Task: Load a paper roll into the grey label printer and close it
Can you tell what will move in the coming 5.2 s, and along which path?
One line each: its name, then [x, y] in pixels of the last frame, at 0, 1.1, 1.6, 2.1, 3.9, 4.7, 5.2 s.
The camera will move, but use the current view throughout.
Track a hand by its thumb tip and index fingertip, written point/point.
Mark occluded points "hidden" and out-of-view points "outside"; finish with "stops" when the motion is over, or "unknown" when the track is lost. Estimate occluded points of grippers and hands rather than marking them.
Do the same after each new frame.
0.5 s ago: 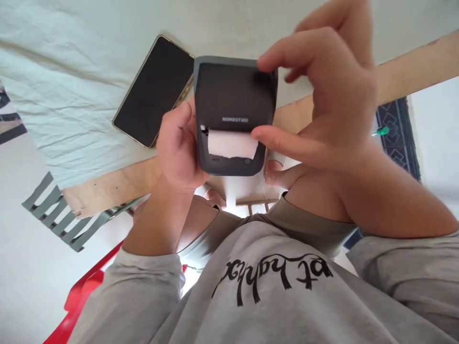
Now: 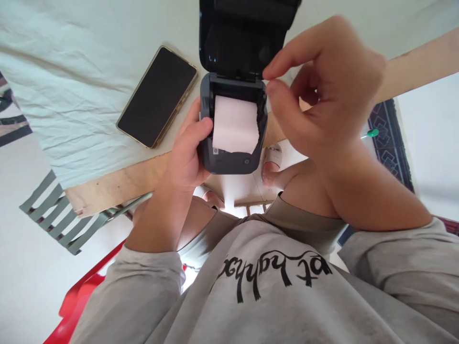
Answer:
grey label printer with black lid: [234, 119] [227, 119] [227, 119] [230, 119] [231, 128] [223, 109] [229, 117]
white paper roll with narrow core: [235, 120] hidden [375, 34] hidden [340, 54] stops
white paper roll with wide black core: [313, 57] [313, 57] [313, 57] [313, 57] [248, 99] [226, 114] [232, 123]
left hand: [205, 114]/[221, 96] [199, 103]/[217, 100] [201, 100]/[218, 100] [204, 101]/[221, 97] [206, 125]/[217, 95] [225, 130]/[204, 81] [233, 138]/[209, 84]

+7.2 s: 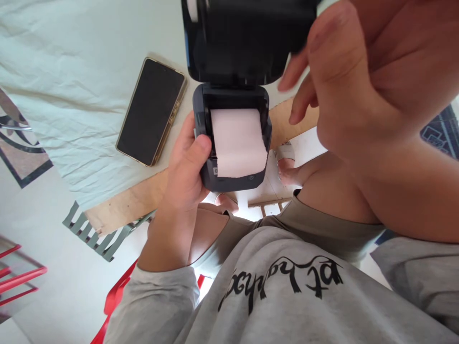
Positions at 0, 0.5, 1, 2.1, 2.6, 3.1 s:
white paper roll with narrow core: [364, 16] [364, 16] hidden hidden hidden [267, 73]
white paper roll with wide black core: hidden [238, 143] [314, 39] [272, 61] stops

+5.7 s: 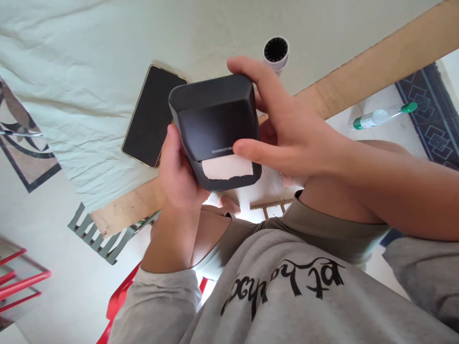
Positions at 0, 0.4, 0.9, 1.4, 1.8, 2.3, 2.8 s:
grey label printer with black lid: [217, 132] [219, 130] [230, 128] [234, 134] [233, 137] [227, 135] [227, 132]
white paper roll with narrow core: [227, 166] [222, 164] [232, 149] [238, 136] [243, 146] [343, 18] [322, 43]
left hand: [158, 114]/[210, 114] [171, 121]/[205, 117] [178, 117]/[218, 114] [185, 128]/[223, 109] [218, 128]/[227, 107] [183, 115]/[201, 96] [194, 117]/[205, 98]
right hand: [232, 148]/[225, 68] [236, 149]/[215, 88] unknown

